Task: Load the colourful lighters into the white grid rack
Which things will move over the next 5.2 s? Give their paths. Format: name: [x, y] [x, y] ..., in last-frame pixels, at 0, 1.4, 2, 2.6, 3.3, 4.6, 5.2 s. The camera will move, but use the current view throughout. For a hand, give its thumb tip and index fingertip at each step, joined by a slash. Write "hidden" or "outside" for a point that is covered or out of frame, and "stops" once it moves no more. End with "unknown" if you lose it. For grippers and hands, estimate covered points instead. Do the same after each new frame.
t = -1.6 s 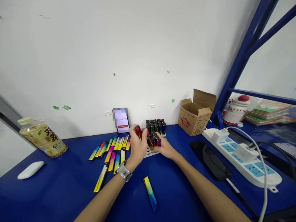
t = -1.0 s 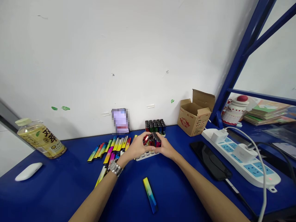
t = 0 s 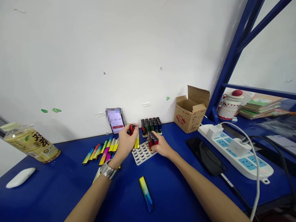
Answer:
white grid rack: [144, 153] [144, 153] [144, 153] [149, 146] [167, 157] stops
full rack of dark-topped lighters: [151, 126] [151, 126] [151, 126] [151, 126] [151, 126] [145, 126] [164, 127]
small bunch of red and gold lighters: [132, 130] [137, 135] [133, 146] [133, 146] [133, 146] hidden hidden
bunch of multicoloured lighters: [153, 141] [158, 138] [158, 137] [152, 133] [131, 136] [125, 145] [125, 145]
left hand: [139, 127]/[138, 128] [139, 129]/[139, 134] [131, 125]/[131, 129] [156, 156]/[154, 144] [172, 164]/[172, 155] [136, 161]/[132, 147] [135, 161]/[132, 149]
right hand: [154, 149]/[148, 139] [158, 147]/[153, 136] [157, 147]/[152, 134] [153, 143]/[152, 136] [146, 145]/[139, 139] [136, 128]/[141, 118] [156, 123]/[158, 120]

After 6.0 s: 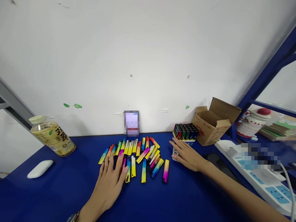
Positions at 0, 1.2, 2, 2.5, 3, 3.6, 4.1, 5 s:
white grid rack: [179, 153] [166, 147] stops
red and gold lighter: [154, 142] [155, 133] hidden hidden [162, 140] [157, 140] [157, 140] [158, 138]
pink and gold lighter: [143, 155] [145, 151] [144, 143] [141, 147] [143, 149] [143, 142] [150, 138] [161, 142]
left hand: [124, 167]/[121, 152] [144, 155]/[146, 153] [144, 136]/[146, 148] [141, 139]/[141, 152] [142, 140]/[140, 152] [142, 136]/[146, 145] [150, 141]/[151, 140] [147, 157]/[146, 158]
right hand: [171, 158]/[168, 144] [154, 136]/[153, 134] unknown

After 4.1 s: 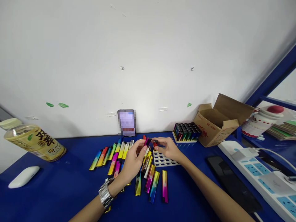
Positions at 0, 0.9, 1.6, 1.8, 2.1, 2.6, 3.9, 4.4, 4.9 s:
pink and gold lighter: [147, 142] [160, 146] [156, 149] [156, 149] hidden hidden hidden hidden hidden
silver and gold lighter: [147, 159] [147, 159] [141, 154] [142, 153] [139, 144] [138, 140] [136, 149] [137, 145] [139, 146]
silver and gold lighter: [148, 168] [148, 168] [148, 177] [146, 176] [147, 167] [158, 140] [162, 146] [160, 139] [159, 148]
left hand: [147, 146]/[148, 143] [144, 161]/[143, 162] [137, 158]/[137, 159] [139, 156]/[135, 160] [143, 142]/[137, 153] [142, 139]/[140, 143] [144, 147]/[131, 155] [145, 140]/[132, 151] [146, 141]/[134, 152]
right hand: [154, 146]/[151, 142] [157, 147]/[155, 147] [153, 181]/[149, 180] [151, 177]/[149, 179] [145, 169]/[148, 164] [154, 137]/[154, 141] [160, 136]/[162, 151] [159, 134]/[155, 144] [159, 151]/[157, 149]

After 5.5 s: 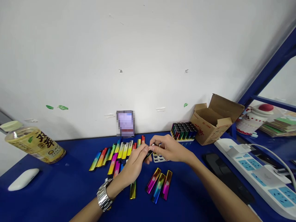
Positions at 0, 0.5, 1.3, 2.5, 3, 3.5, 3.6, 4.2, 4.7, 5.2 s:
silver and gold lighter: [148, 152] [156, 151] [157, 150] [156, 152] hidden hidden hidden hidden hidden hidden
white and gold lighter: [146, 153] [148, 152] [144, 145] [131, 142] [130, 142] [130, 144] [130, 144] [148, 149] [154, 152] [155, 153]
blue and gold lighter: [133, 189] [133, 189] [133, 189] [140, 171] [147, 152] [158, 148] [161, 148] [170, 136] [164, 131] [160, 139]
left hand: [148, 146]/[150, 156] [143, 157]/[146, 156] [146, 147]/[145, 150] [135, 141]/[130, 149] [134, 141]/[130, 149] [137, 140]/[132, 150] [137, 139]/[133, 149] [151, 150]/[151, 150] [154, 154]/[156, 150] [155, 156]/[157, 154]
right hand: [150, 147]/[151, 148] [154, 152]/[154, 151] [155, 155]/[155, 149] [140, 175]/[135, 168] [143, 146]/[140, 146] [157, 135]/[157, 155] [159, 136]/[161, 154] [168, 129]/[171, 141] [161, 130]/[161, 133] [158, 137]/[157, 137]

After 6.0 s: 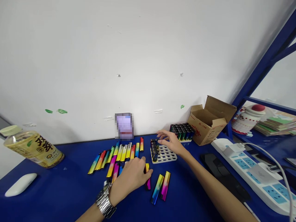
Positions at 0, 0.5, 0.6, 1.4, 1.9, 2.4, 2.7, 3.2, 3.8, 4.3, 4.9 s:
yellow and blue lighter: [157, 189] [157, 189] [157, 189] [157, 189] [157, 189] [157, 189] [157, 189] [157, 189] [157, 189] [157, 189] [154, 197]
gold and magenta lighter: [148, 176] [142, 158] [142, 155] [138, 150] [140, 152] [140, 153] [139, 152] [140, 152] [141, 153] [138, 152] [138, 148]
gold and magenta lighter: [165, 186] [165, 191] [166, 195] [170, 149] [174, 142] [170, 143] [168, 142] [163, 145] [160, 146] stops
left hand: [150, 168]/[143, 170] [147, 152]/[141, 156] [145, 148]/[140, 152] [147, 151]/[146, 155] [150, 148]/[142, 160] [150, 149]/[143, 161] [149, 148]/[142, 160] [149, 147]/[143, 157] [150, 150]/[144, 159] [142, 152]/[137, 150] [143, 146]/[140, 149]
right hand: [158, 140]/[156, 135] [174, 188]/[165, 184] [174, 190]/[166, 189] [168, 145]/[169, 153] [175, 132]/[172, 148] [169, 136]/[170, 147] [169, 132]/[165, 143] [162, 139]/[162, 144] [160, 143]/[160, 147] [162, 143]/[161, 147] [160, 207]/[157, 195]

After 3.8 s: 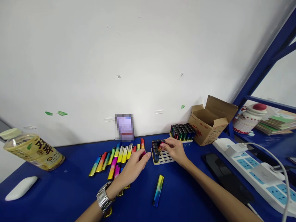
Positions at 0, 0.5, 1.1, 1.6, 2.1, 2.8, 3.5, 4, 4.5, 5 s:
yellow and blue lighter: [158, 190] [158, 190] [156, 199] [166, 158] [178, 138] [168, 148] [171, 138] [174, 136] [175, 142] [174, 142]
gold and magenta lighter: [142, 154] [139, 153] [139, 149] [146, 150] [161, 143] [159, 148] [160, 151] stops
blue and gold lighter: hidden hidden hidden hidden hidden hidden [140, 150] [137, 154] [137, 155] [135, 154]
left hand: [151, 151]/[145, 160] [143, 153]/[138, 151] [144, 147]/[141, 150] [151, 152]/[151, 149] [144, 150]/[146, 151] [139, 156]/[138, 160] [143, 143]/[142, 145] [138, 143]/[140, 159] [140, 145]/[138, 158] [137, 144]/[136, 157]
right hand: [161, 143]/[161, 148] [163, 144]/[162, 148] [162, 209]/[158, 196] [162, 142]/[162, 152] [167, 139]/[168, 140] [161, 149]/[158, 145] [174, 130]/[169, 129] [175, 128]/[171, 141] [173, 136]/[174, 146] [173, 136]/[174, 147]

